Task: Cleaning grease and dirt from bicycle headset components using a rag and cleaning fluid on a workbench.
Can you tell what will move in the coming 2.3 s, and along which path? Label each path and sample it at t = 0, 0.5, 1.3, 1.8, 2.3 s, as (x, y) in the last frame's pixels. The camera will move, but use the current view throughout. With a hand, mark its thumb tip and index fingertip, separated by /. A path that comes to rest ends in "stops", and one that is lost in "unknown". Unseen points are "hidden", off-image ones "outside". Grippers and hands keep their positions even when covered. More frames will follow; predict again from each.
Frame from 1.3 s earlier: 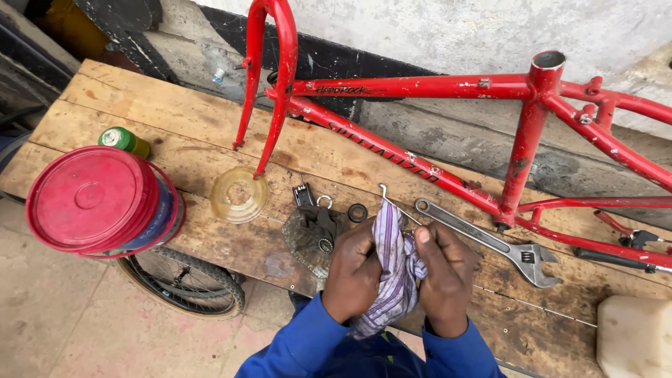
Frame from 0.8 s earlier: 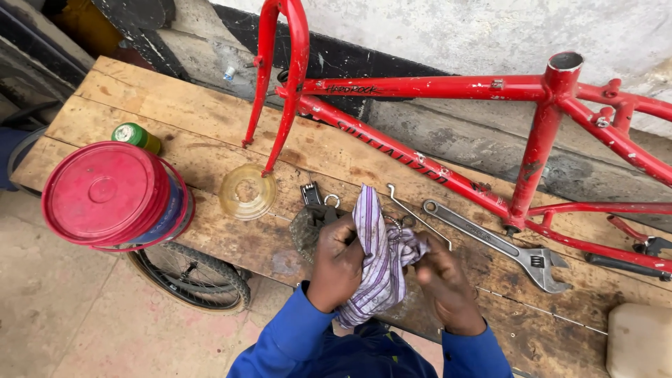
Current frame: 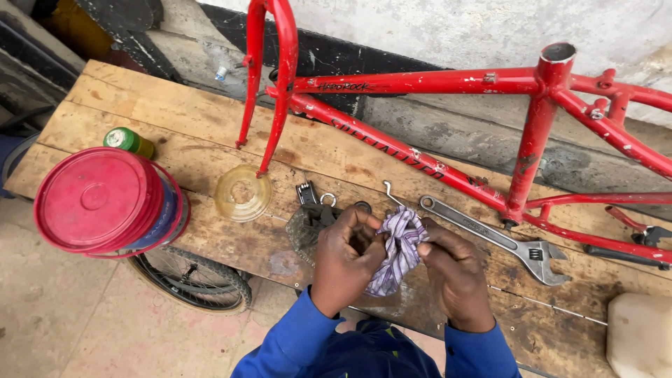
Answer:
purple and white striped rag: (397, 250) (410, 270) (407, 261) (412, 269) (423, 239)
left hand: (378, 242)/(378, 234) (396, 230)/(403, 235) (399, 227)/(389, 255) (406, 231)/(410, 234) (413, 208)/(418, 222)
right hand: (420, 247)/(411, 244) (429, 243)/(439, 228) (421, 230)/(416, 244) (437, 236)/(443, 235) (446, 227)/(435, 218)

